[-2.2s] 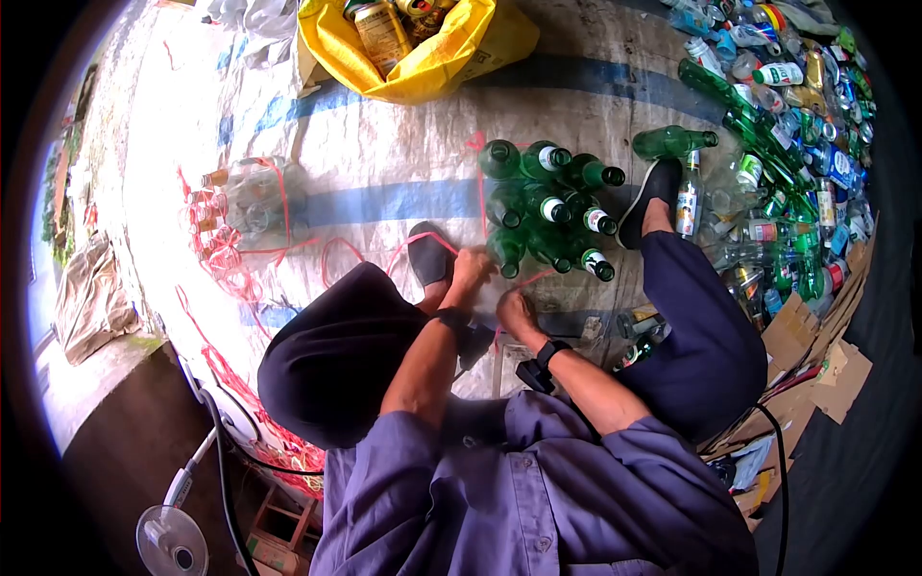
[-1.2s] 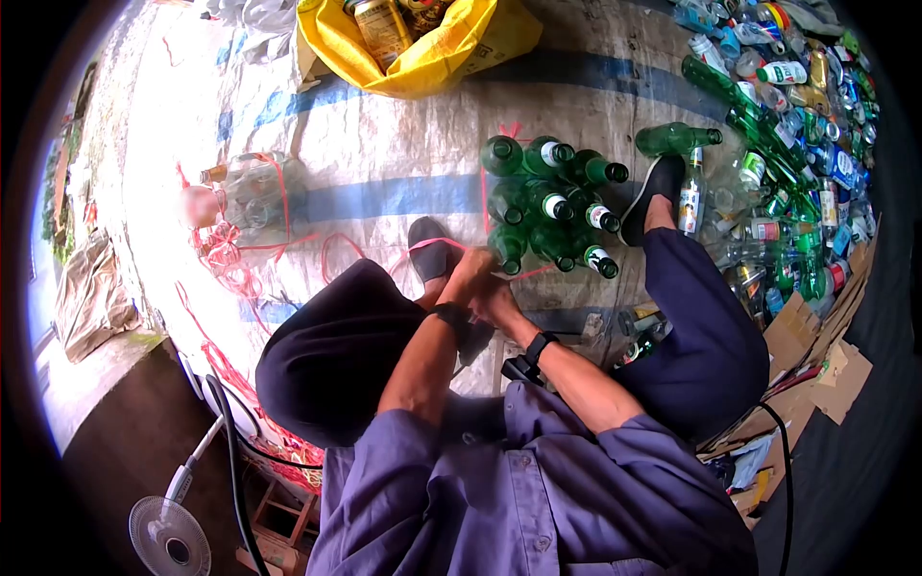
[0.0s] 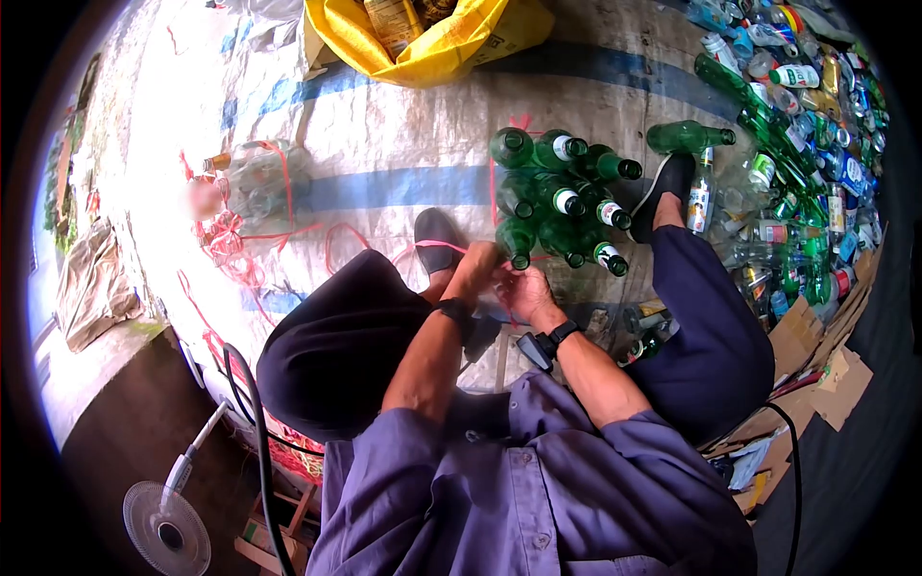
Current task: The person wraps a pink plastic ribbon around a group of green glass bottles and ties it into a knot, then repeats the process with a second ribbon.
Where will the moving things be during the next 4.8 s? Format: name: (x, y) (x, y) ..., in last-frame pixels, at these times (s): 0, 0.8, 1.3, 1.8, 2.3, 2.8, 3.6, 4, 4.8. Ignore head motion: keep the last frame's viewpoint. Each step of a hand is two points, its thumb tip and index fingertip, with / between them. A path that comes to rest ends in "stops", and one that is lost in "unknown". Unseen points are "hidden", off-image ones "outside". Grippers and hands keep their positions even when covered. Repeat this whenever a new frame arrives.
left hand: (500, 270)/(500, 266) (498, 267)/(503, 261) (501, 256)/(501, 253) (498, 256)/(497, 255) (494, 244)/(490, 248) (504, 250)/(506, 244) (505, 248)/(506, 248) (509, 250)/(512, 254) (476, 238)/(488, 241)

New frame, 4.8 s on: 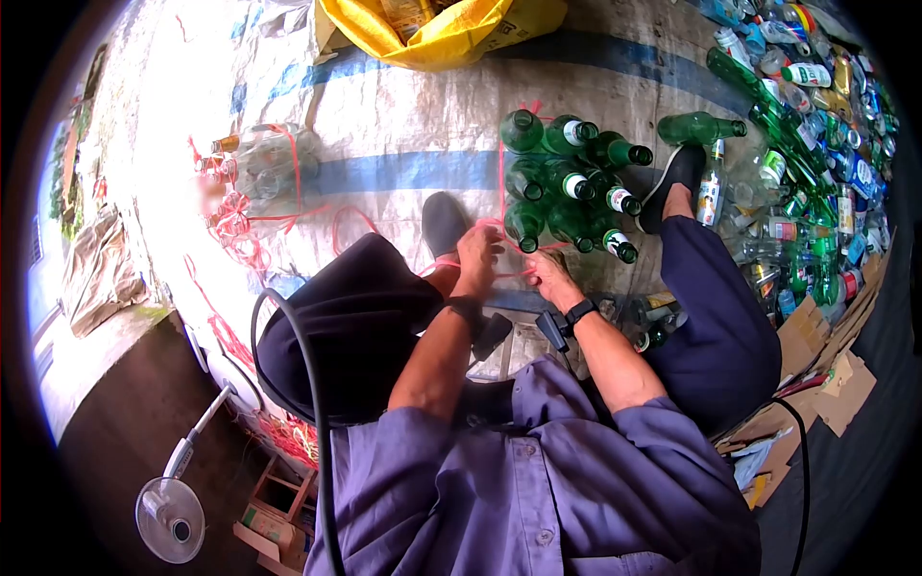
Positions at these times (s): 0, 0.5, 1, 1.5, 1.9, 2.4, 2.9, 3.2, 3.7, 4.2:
pink plastic ribbon: (511, 274) (508, 267) (505, 259) (509, 261) (505, 263) (511, 270) (496, 272) (502, 268) (503, 267) (500, 241)
left hand: (485, 222)/(496, 226) (463, 203)/(474, 213) (455, 182)/(463, 193) (446, 189)/(458, 198) (453, 191)/(464, 210) (495, 215)/(501, 200) (494, 218)/(496, 206) (489, 221)/(494, 212) (501, 220)/(499, 230) (494, 230)/(488, 232)
right hand: (523, 242)/(526, 251) (530, 244)/(534, 253) (546, 239)/(546, 247) (543, 234)/(545, 243) (543, 235)/(542, 232) (542, 233)/(541, 232) (524, 239)/(531, 241) (518, 238)/(516, 229) (524, 238)/(525, 257) (529, 236)/(526, 243)

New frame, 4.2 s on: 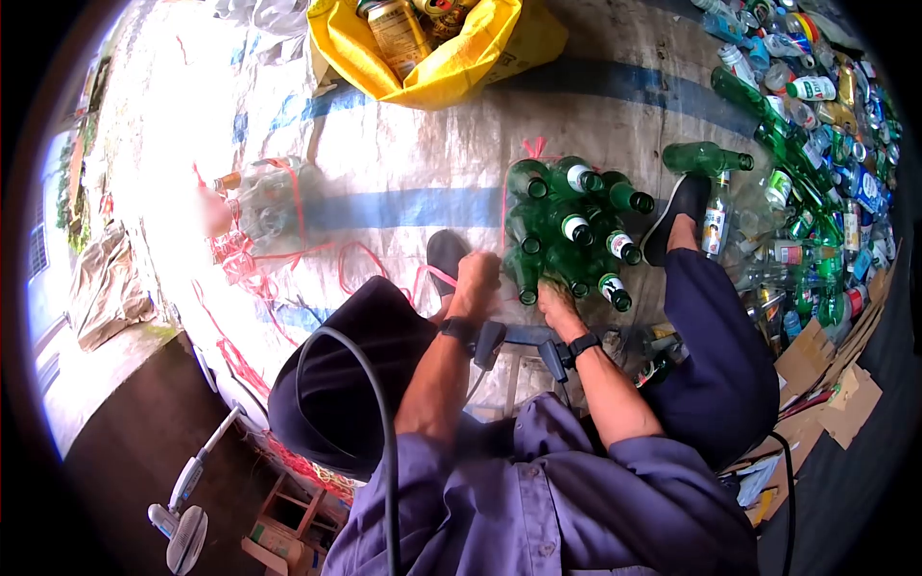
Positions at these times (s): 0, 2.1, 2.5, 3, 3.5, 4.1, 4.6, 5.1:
pink plastic ribbon: (504, 281) (514, 305) (514, 306) (516, 304) (516, 314) (503, 307) (503, 302) (507, 294)
left hand: (498, 269)/(492, 271) (496, 268)/(493, 274) (492, 266)/(495, 264) (503, 268)/(506, 269) (508, 269)/(506, 266) (505, 268)/(499, 277) (508, 269)/(509, 280) (518, 277)/(512, 281)
right hand: (533, 276)/(530, 283) (553, 294)/(543, 286) (544, 292)/(551, 293) (545, 282)/(553, 289) (545, 285)/(548, 295) (514, 298)/(505, 308) (504, 293)/(493, 297) (511, 302)/(512, 304)

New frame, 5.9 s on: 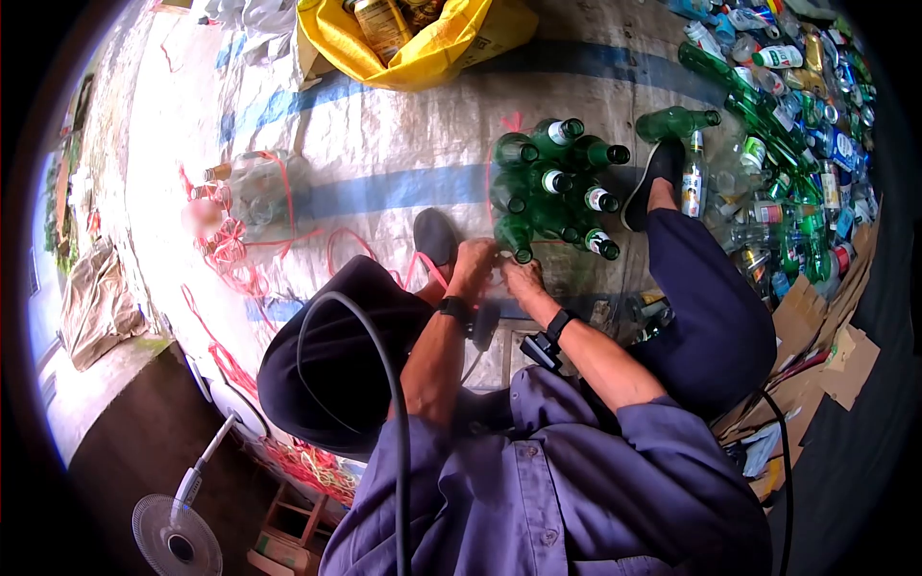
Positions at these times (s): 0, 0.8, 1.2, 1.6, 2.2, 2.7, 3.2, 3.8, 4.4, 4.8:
left hand: (499, 249)/(495, 254) (499, 247)/(499, 247) (498, 246)/(495, 249) (499, 251)/(493, 252) (492, 261)/(501, 255) (497, 244)/(497, 249) (495, 246)/(499, 248) (494, 263)/(493, 262) (478, 230)/(482, 223) (468, 211)/(466, 223)
right hand: (495, 258)/(500, 264) (504, 255)/(508, 266) (501, 253)/(509, 263) (503, 244)/(508, 250) (503, 247)/(507, 251) (501, 243)/(505, 244) (508, 240)/(506, 244) (503, 248)/(504, 249) (519, 257)/(521, 260) (527, 238)/(528, 239)

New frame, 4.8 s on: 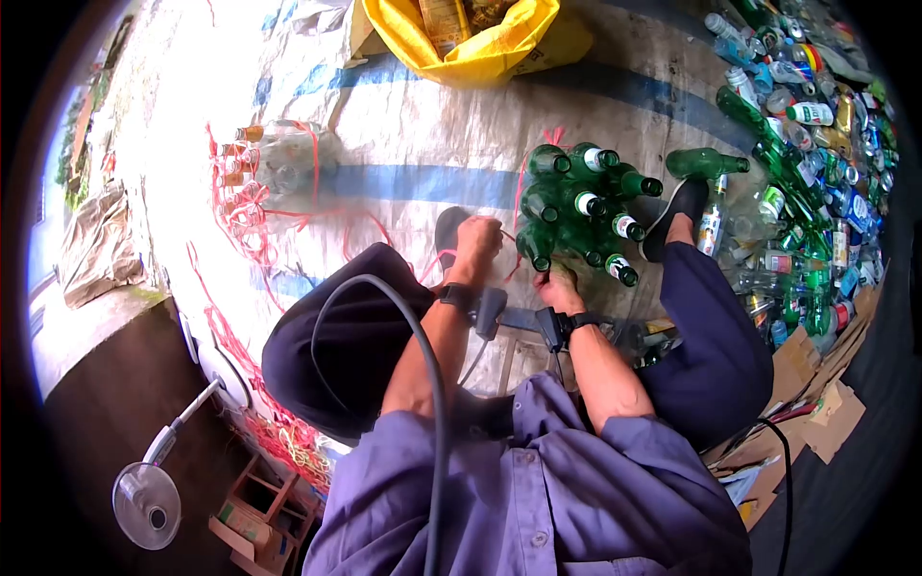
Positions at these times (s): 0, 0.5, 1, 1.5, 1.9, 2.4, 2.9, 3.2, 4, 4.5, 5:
pink plastic ribbon: (516, 256) (522, 294) stops
left hand: (497, 215)/(494, 227) (526, 228)/(511, 246) (550, 265)/(536, 248) (546, 260)/(531, 243) (544, 260)/(539, 248) stops
right hand: (548, 252)/(549, 253) (559, 290)/(564, 303) (572, 266)/(592, 255) (580, 269)/(585, 272) (576, 278)/(580, 279) (581, 267)/(585, 266) (577, 272)/(584, 271) (576, 278)/(583, 276) (585, 265)/(605, 254) (581, 204)/(605, 199) (598, 174)/(612, 153)

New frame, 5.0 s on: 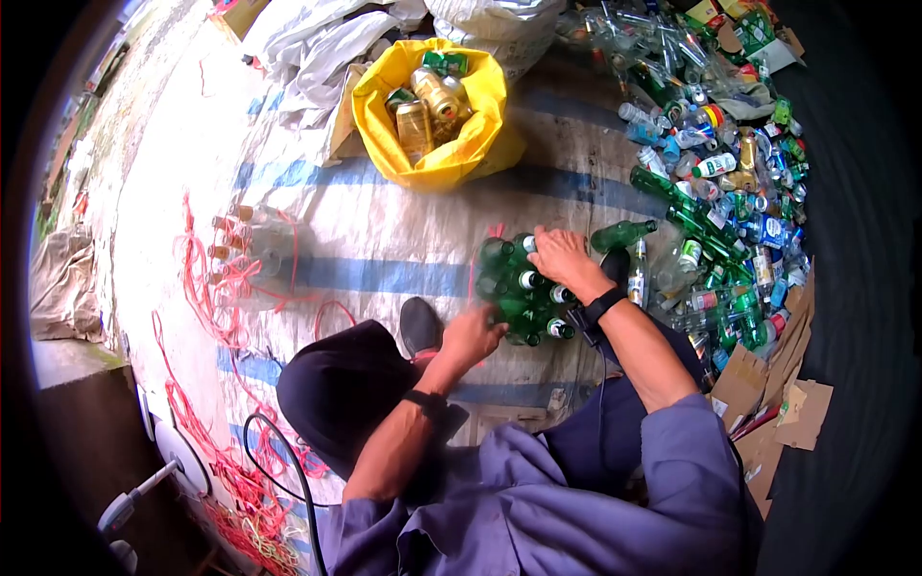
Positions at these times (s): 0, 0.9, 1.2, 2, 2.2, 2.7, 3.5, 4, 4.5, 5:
green glass bottle: (621, 235) (621, 235) (621, 235) (621, 235) (621, 235) (622, 238) (624, 245) (653, 273) (583, 319) (541, 316)
right hand: (535, 252)/(545, 235) (533, 234)/(545, 232) (543, 238)/(559, 223) (540, 276)/(551, 274) (542, 276)/(549, 278) (612, 220)/(621, 213) (643, 241)/(652, 241) (696, 277)/(713, 276) (631, 339)/(657, 343) (555, 327)/(574, 320)

